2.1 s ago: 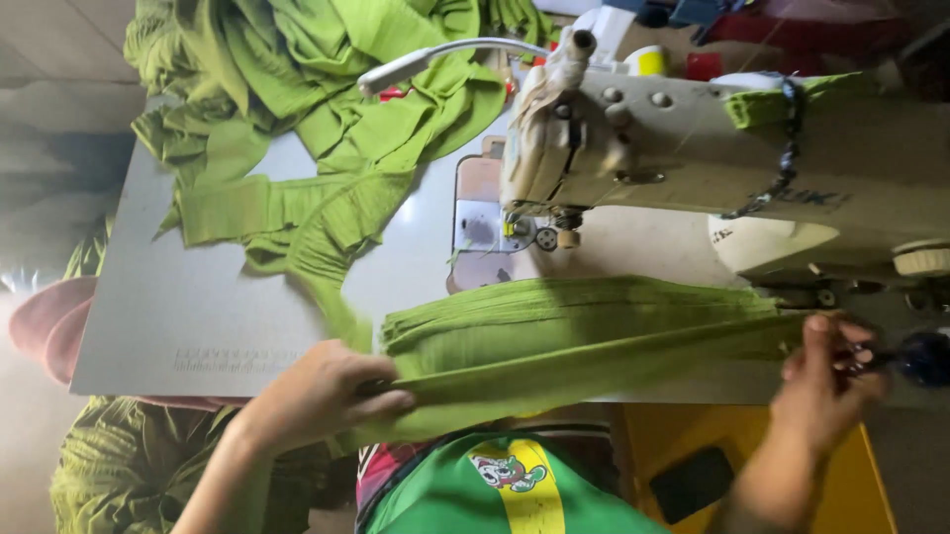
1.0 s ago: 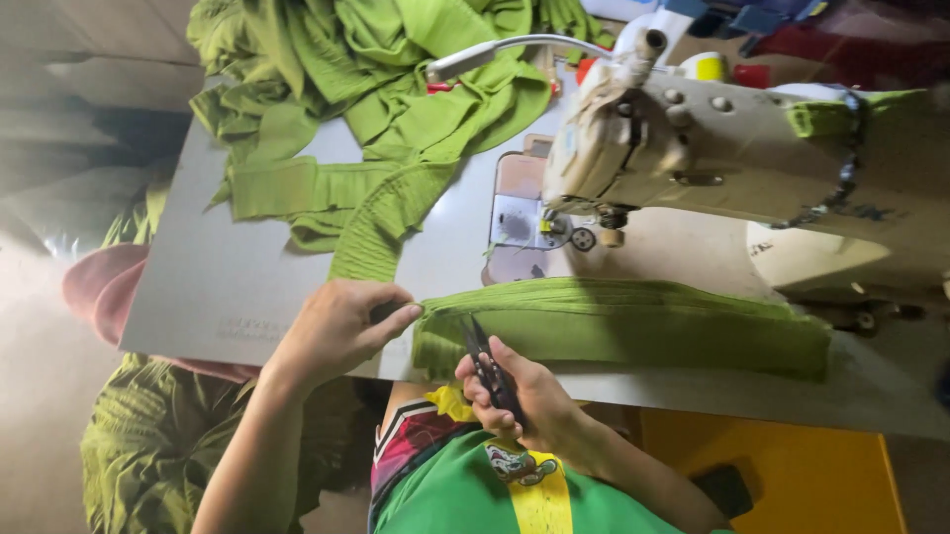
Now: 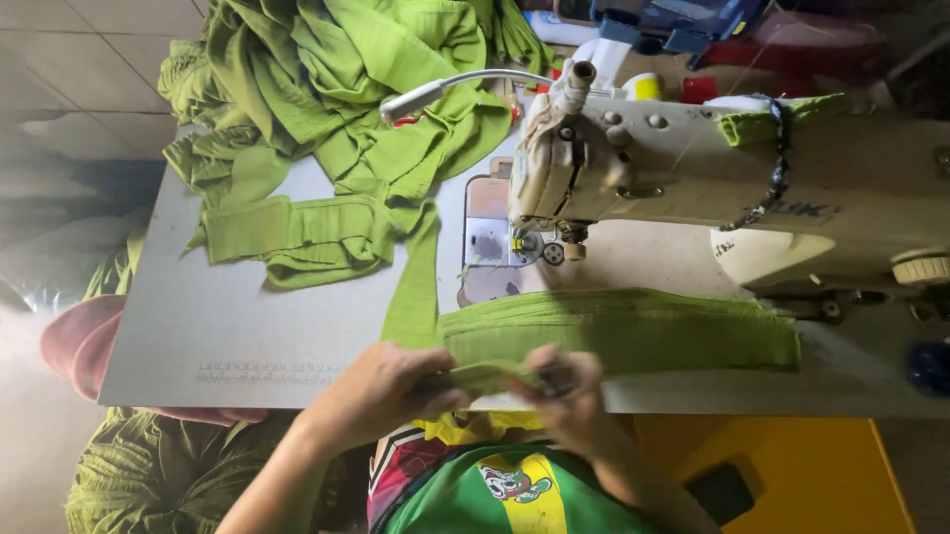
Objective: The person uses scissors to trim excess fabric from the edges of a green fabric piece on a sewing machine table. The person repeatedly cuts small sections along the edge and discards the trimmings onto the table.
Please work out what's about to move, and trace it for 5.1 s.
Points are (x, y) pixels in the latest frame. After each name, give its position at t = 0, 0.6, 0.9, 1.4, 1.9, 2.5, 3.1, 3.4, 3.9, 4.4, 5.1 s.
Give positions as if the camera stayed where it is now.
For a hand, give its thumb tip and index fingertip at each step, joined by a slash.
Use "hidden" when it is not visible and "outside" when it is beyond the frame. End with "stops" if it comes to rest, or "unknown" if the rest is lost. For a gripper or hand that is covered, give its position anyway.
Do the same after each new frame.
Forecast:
black thread snips: (552, 381) (789, 333) (688, 354) (473, 400) (456, 410) (430, 406) (444, 399) (516, 372) (846, 368) (484, 402) (462, 372)
green fabric strip: (414, 304) (589, 350) (588, 349) (592, 342) (592, 342) (592, 342) (592, 342) (592, 342) hidden hidden hidden
green fabric strip: hidden (256, 292) (249, 294) (255, 284) (247, 283) (238, 289) (238, 300) (287, 346) (601, 363) (595, 346) (595, 346)
green fabric strip: hidden hidden hidden hidden hidden hidden hidden hidden (375, 287) (364, 290) (356, 300)
left hand: (463, 403)/(440, 399) (415, 366)/(410, 365) (383, 371)/(390, 365) (403, 359)/(401, 364) (398, 341)/(398, 351) (393, 344)/(393, 335) (404, 350)/(399, 336) (469, 386)/(463, 327) (370, 368)/(371, 379) (362, 347)/(384, 323) (415, 394)/(403, 381)
right hand: (516, 382)/(528, 382) (774, 324)/(794, 329) (733, 333)/(728, 326) (474, 370)/(437, 403) (456, 377)/(427, 419) (427, 373)/(406, 417) (441, 392)/(423, 401) (489, 376)/(496, 390) (816, 338)/(819, 352) (492, 372)/(458, 402) (424, 424)/(419, 378)

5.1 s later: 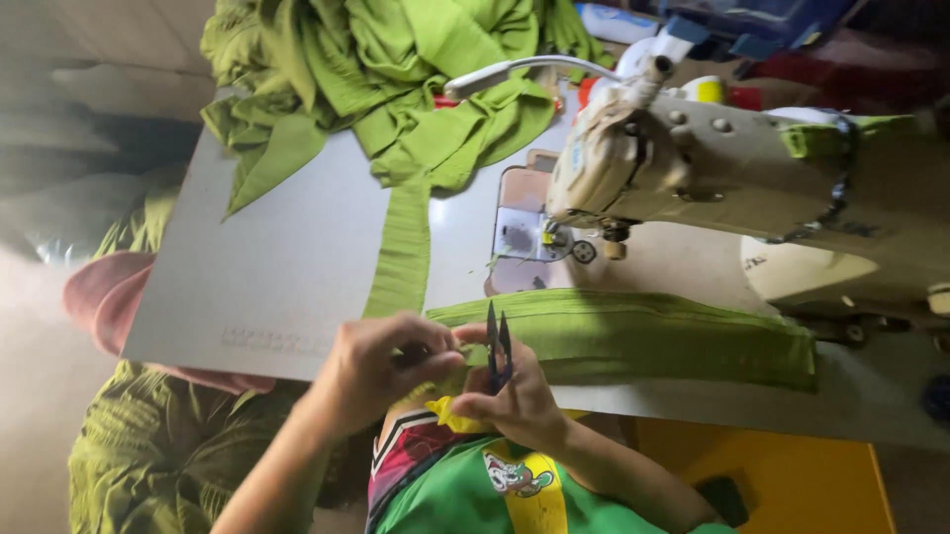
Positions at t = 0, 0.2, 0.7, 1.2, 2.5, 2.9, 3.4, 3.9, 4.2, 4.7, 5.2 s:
black thread snips: (499, 350) (548, 382) (858, 464) (901, 381) outside (875, 373) (853, 358) (835, 349) stops
green fabric strip: (401, 267) (412, 278) (519, 368) (579, 325) (622, 370) (616, 350) (604, 350) stops
green fabric strip: hidden hidden (413, 241) (389, 251) (383, 268) (381, 256) (380, 254) (383, 253) (384, 253) (386, 262) (381, 250)
left hand: (455, 366)/(444, 352) (494, 438)/(479, 374) (279, 243)/(252, 204) (309, 254)/(299, 230) (361, 384)/(376, 375) (397, 346)/(401, 338) (388, 344)/(392, 338) (377, 332)/(378, 316) (378, 327)/(373, 303) (360, 311)/(373, 298) (402, 341)/(387, 337)
right hand: (459, 396)/(454, 352) (494, 413)/(492, 388) (818, 476)/(767, 459) (820, 371)/(831, 363) (886, 388)/(892, 390) (829, 351)/(838, 354) (812, 351)/(804, 344) (802, 351)/(791, 334) (798, 350)/(787, 332) (801, 347)/(785, 331) (800, 348)/(795, 332)

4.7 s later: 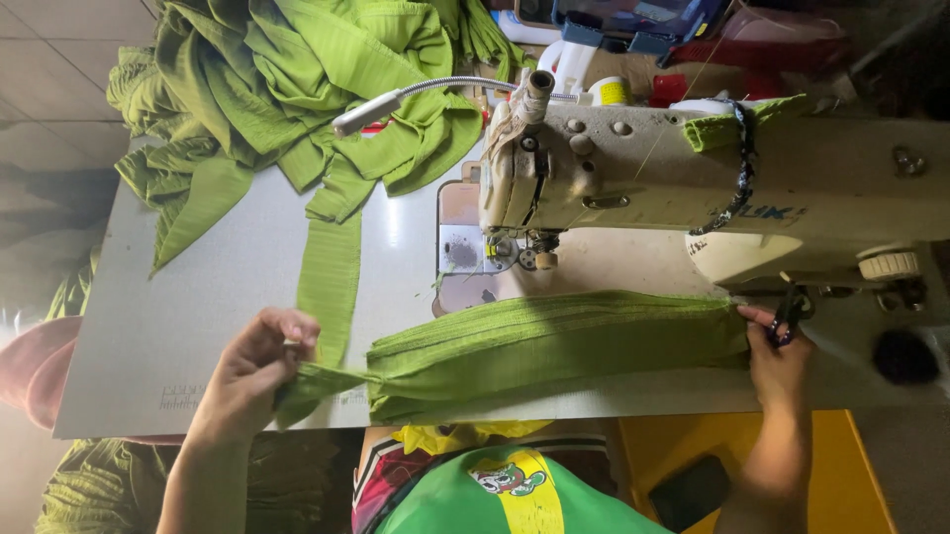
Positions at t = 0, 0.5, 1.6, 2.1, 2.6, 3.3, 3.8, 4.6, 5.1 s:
black thread snips: (787, 317) (784, 320) (398, 412) (398, 405) (400, 397) (405, 394) (374, 350) (813, 341) (794, 333)
green fabric strip: (327, 297) (318, 286) (279, 299) (279, 299) (279, 300) (277, 298) (256, 317) (550, 351) (563, 341)
green fabric strip: hidden hidden hidden hidden hidden hidden hidden (366, 256) (309, 301)
left hand: (306, 350)/(315, 337) (352, 376)/(337, 374) (326, 365)/(328, 371) (323, 383)/(326, 385) (329, 390)/(326, 392) (292, 363)/(293, 359) (274, 376)/(282, 373) (356, 406)/(379, 398) (354, 371)/(341, 386)
right hand: (758, 324)/(742, 310) (757, 324)/(751, 310) (395, 376)/(372, 408) (392, 376)/(380, 411) (395, 368)/(387, 406) (409, 369)/(376, 404) (373, 368)/(394, 357) (756, 311)/(757, 311) (769, 324)/(773, 331)

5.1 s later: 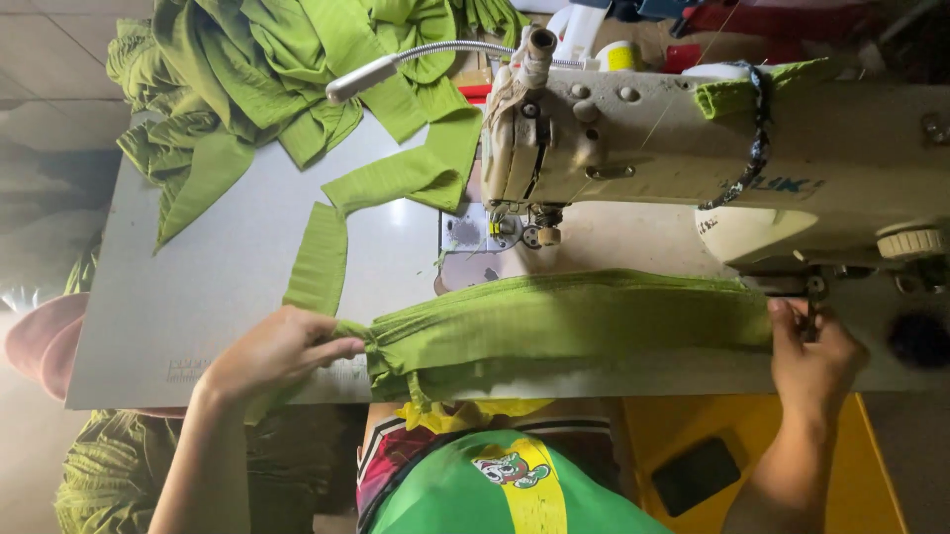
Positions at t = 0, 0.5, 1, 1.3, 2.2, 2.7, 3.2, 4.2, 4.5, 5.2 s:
black thread snips: (812, 316) (818, 320) (832, 336) (835, 329) (562, 372) (388, 399) (405, 387) (794, 318) (723, 293) (424, 394)
green fabric strip: (572, 322) (568, 343) (578, 346) (577, 347) (562, 327) (562, 327) (562, 327) hidden hidden hidden
green fabric strip: (315, 279) (306, 284) (303, 285) (302, 281) (292, 282) (273, 296) (264, 300) (570, 319) (535, 324) (573, 318)
green fabric strip: (395, 177) (395, 177) (395, 177) (395, 177) (395, 177) (395, 177) (395, 177) (390, 243) (384, 248) (366, 258)
left hand: (360, 349)/(348, 364) (338, 376)/(360, 354) (338, 391)/(310, 378) (337, 363)/(342, 363) (342, 351)/(352, 354) (338, 352)/(341, 364) (339, 369)/(353, 363) (366, 334)/(377, 329) (360, 344)/(356, 348) (351, 334)/(365, 338)
right hand: (786, 306)/(790, 314) (784, 310)/(790, 314) (796, 315)/(802, 315) (791, 313)/(797, 318) (546, 361)/(508, 362) (388, 357)/(361, 404) (395, 398)/(383, 392) (764, 297)/(787, 297) (710, 291)/(725, 306) (422, 352)/(396, 394)

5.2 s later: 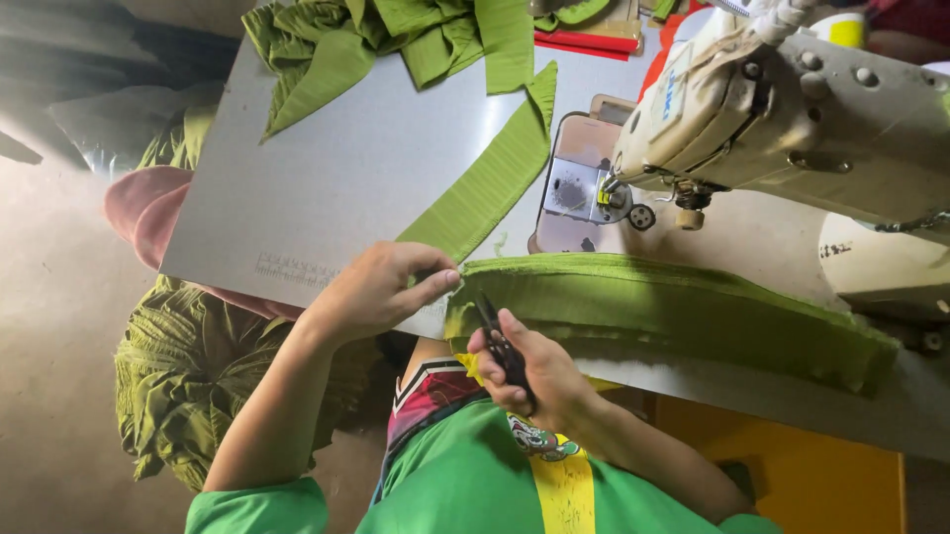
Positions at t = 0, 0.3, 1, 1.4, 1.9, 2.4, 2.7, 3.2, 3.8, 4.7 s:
black thread snips: (503, 352) (484, 340) (477, 341) (477, 334) (480, 332) (574, 344) outside (732, 397) (493, 345) (537, 318)
green fabric strip: (478, 200) (475, 199) (475, 202) (472, 202) (471, 202) (480, 222) (697, 345) (662, 325) (661, 310) (661, 310)
green fabric strip: (505, 37) (505, 37) (505, 37) (505, 37) (505, 37) (505, 37) (441, 152) (453, 203) (439, 196) (427, 217)
left hand: (455, 275)/(463, 282) (452, 281)/(454, 288) (445, 281)/(449, 285) (453, 282)/(456, 286) (456, 283)/(459, 287) (500, 350)/(510, 328) (409, 293)/(419, 294) (451, 272)/(436, 286) (445, 273)/(447, 258) (450, 309)/(467, 303)
right hand: (511, 310)/(473, 344) (491, 301)/(456, 336) (484, 305)/(451, 337) (482, 297)/(447, 330) (488, 290)/(454, 326) (536, 349)/(545, 341) outside (880, 365)/(878, 381) (502, 306)/(471, 339) (510, 331)/(489, 330)

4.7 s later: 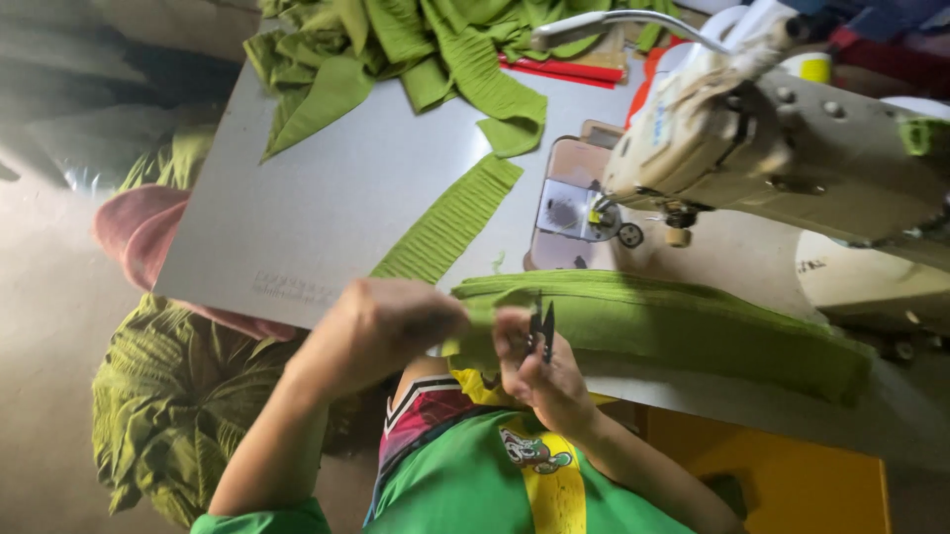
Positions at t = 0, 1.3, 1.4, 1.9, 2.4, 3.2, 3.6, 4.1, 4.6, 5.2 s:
black thread snips: (540, 331) outside outside outside outside (857, 391) (498, 351) (491, 341) (541, 341) (662, 327)
green fabric strip: (438, 234) (645, 362) (644, 398) (644, 376) (650, 361) (636, 331) (668, 327) stops
green fabric strip: (487, 80) (455, 182) (501, 217) (426, 191) (433, 202) (461, 185) (456, 180) (450, 180) (457, 203) (497, 199)
left hand: (459, 323)/(475, 317) (425, 347)/(417, 349) (431, 363)/(425, 372) (378, 320)/(390, 318) (425, 360)/(405, 354) (460, 283)/(451, 297) (454, 268)/(452, 287) (457, 278)/(436, 300) (498, 346)/(464, 357) (564, 323)/(573, 323)
right hand: (516, 344)/(492, 344) (927, 408)/outside (936, 411)/outside (926, 419)/(929, 419) (924, 396)/(917, 409) (838, 356)/(808, 352) (512, 309)/(466, 341) (499, 297)/(463, 332) (496, 362)/(502, 331) (677, 359)/(625, 315)

